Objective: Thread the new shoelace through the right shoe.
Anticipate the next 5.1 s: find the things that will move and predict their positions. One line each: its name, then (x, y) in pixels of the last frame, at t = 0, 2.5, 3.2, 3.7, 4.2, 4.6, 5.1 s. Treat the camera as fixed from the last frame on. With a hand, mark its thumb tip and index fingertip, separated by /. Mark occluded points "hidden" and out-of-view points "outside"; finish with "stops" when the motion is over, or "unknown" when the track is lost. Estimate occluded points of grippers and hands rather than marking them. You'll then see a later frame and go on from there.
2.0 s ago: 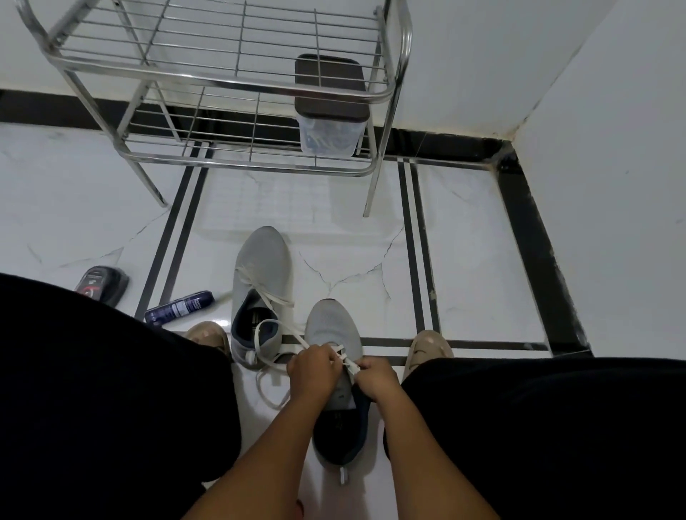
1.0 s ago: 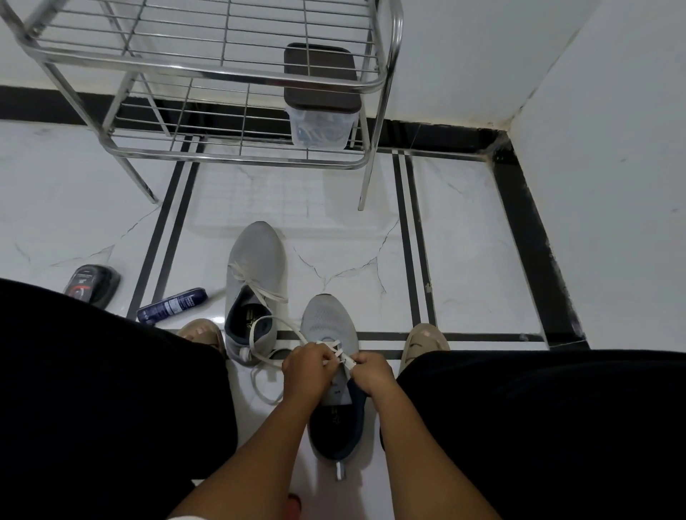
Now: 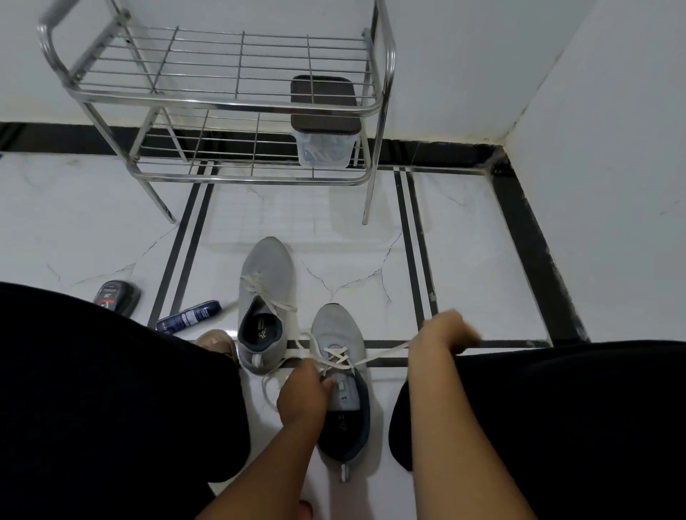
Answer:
grey sneaker: (342, 386) (329, 397) (334, 389) (332, 379) stops
left hand: (331, 374)/(314, 373) (310, 381)/(314, 378) (321, 377)/(315, 385) (296, 354)/(300, 355) (310, 367)/(310, 374) (266, 392)/(262, 391) (295, 376)/(296, 381)
right hand: (447, 326)/(443, 316) (337, 374)/(332, 375) (334, 384)/(356, 363) (358, 410)/(364, 401) (349, 384)/(355, 381) (357, 371)/(357, 370) (359, 371)/(359, 370)

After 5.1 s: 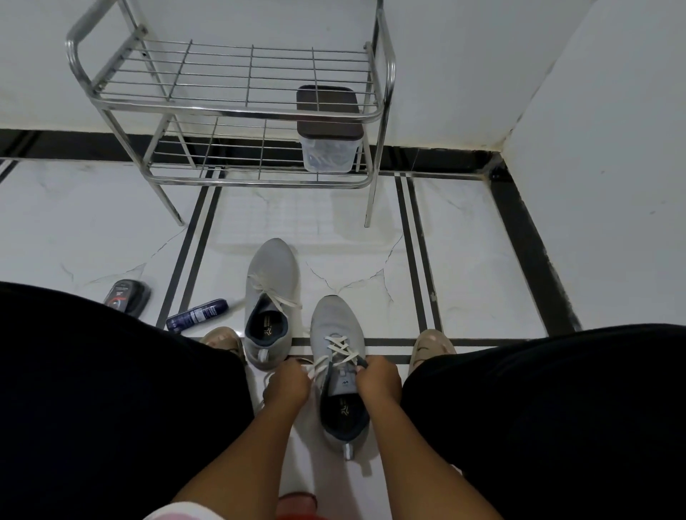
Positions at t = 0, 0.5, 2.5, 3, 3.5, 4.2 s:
off-white shoelace: (336, 354) (335, 354) (340, 339) (342, 345) stops
left hand: (300, 371)/(300, 377) (299, 372)/(300, 372) (291, 323)/(297, 323) (342, 325)/(346, 338) (334, 331)/(333, 340) (341, 358)/(344, 362)
right hand: (361, 366)/(361, 366) (362, 368)/(362, 367) (404, 336)/(404, 334) (356, 326)/(355, 317) (372, 330)/(364, 319) (359, 376)/(351, 368)

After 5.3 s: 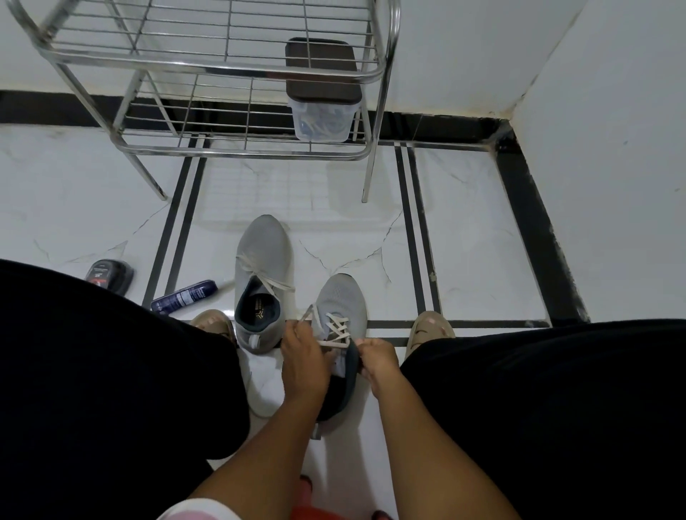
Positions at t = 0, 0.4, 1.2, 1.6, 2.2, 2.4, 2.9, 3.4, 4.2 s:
left hand: (326, 352)/(310, 335) (321, 355)/(296, 348) (298, 342)/(300, 344) (308, 338)/(304, 344) (319, 360)/(312, 364) (307, 362)/(309, 359) (305, 363)/(317, 359) (306, 365)/(314, 361) (314, 359)/(316, 364)
right hand: (350, 345)/(349, 350) (474, 259)/(465, 255) (394, 354)/(398, 359) (361, 345)/(362, 347) (369, 290)/(357, 277) (341, 340)/(329, 345) (329, 353)/(321, 355) (326, 350)/(320, 352) (330, 352)/(340, 335)

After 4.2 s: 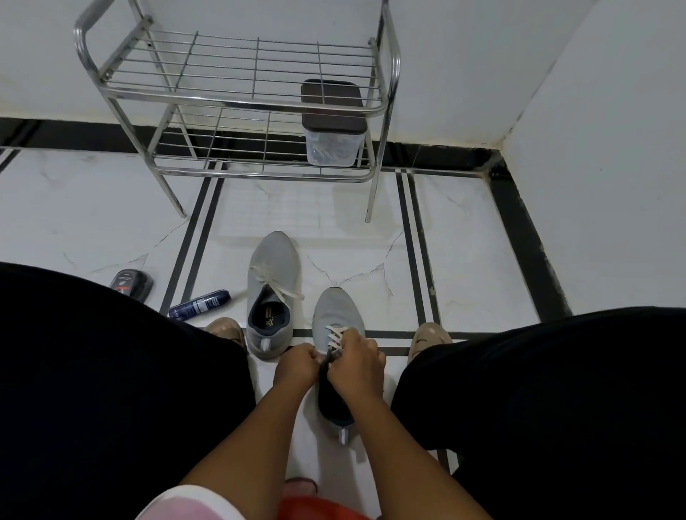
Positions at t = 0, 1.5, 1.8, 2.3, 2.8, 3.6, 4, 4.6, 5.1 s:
grey sneaker: (337, 362) (335, 353) (334, 352) (335, 355) (336, 358) (336, 358) (336, 358) (338, 352) (340, 348)
left hand: (321, 363)/(322, 367) (288, 367)/(287, 366) (313, 349)/(309, 355) (329, 306)/(332, 315) (351, 305)/(355, 317) (347, 299)/(356, 298) (340, 300)/(340, 306) (340, 347)/(337, 351) (344, 344)/(343, 345)
right hand: (336, 354)/(345, 339) (355, 352)/(352, 353) (355, 350)/(351, 354) (346, 349)/(346, 352) (361, 287)/(353, 295) (352, 285)/(359, 292) (367, 293)/(362, 302) (356, 363)/(345, 359) (353, 359)/(342, 349)

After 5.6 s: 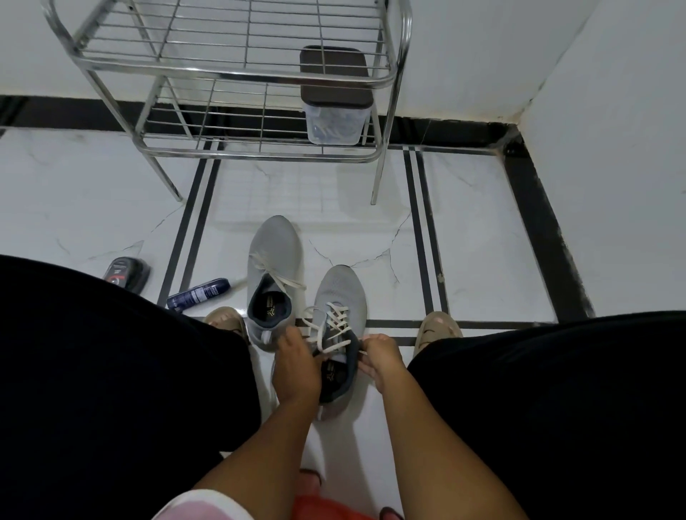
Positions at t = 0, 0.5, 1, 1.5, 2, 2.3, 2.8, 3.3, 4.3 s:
left hand: (321, 353)/(301, 342) (321, 346)/(319, 340) (307, 340)/(308, 350) (315, 339)/(314, 349) (330, 276)/(325, 300) (349, 241)/(335, 263) (349, 245)/(345, 246) (356, 246)/(353, 247) (362, 255)/(356, 265)
right hand: (360, 344)/(353, 341) (421, 262)/(416, 269) (378, 341)/(374, 344) (363, 338)/(362, 346) (382, 271)/(370, 267) (371, 228)/(368, 227) (366, 236)/(368, 234) (360, 240)/(358, 239) (359, 241)/(354, 238)

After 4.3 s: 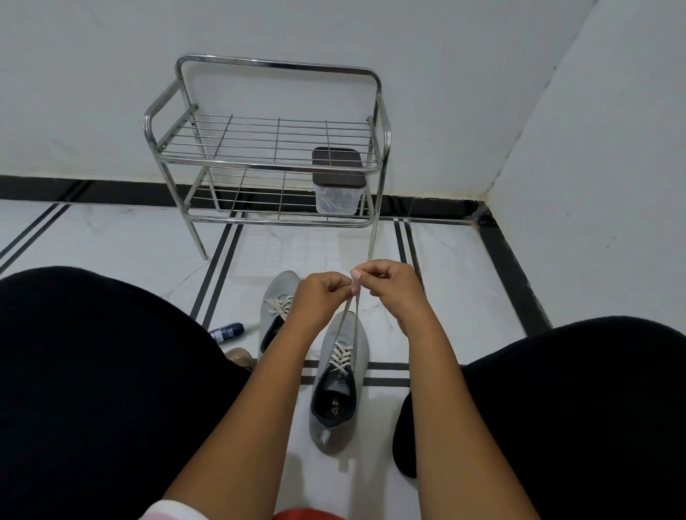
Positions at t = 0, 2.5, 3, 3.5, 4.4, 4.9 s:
off-white shoelace: (343, 346) (340, 356) (339, 365) (342, 362) stops
left hand: (358, 286)/(354, 295) (315, 354)/(315, 345) (333, 380)/(327, 392) (331, 362)/(335, 365) (337, 358)/(343, 351) (337, 356)/(341, 347)
right hand: (355, 273)/(352, 272) (367, 364)/(377, 354) (351, 372)/(355, 374) (363, 345)/(349, 360) (347, 356)/(340, 348) (346, 361)/(342, 344)

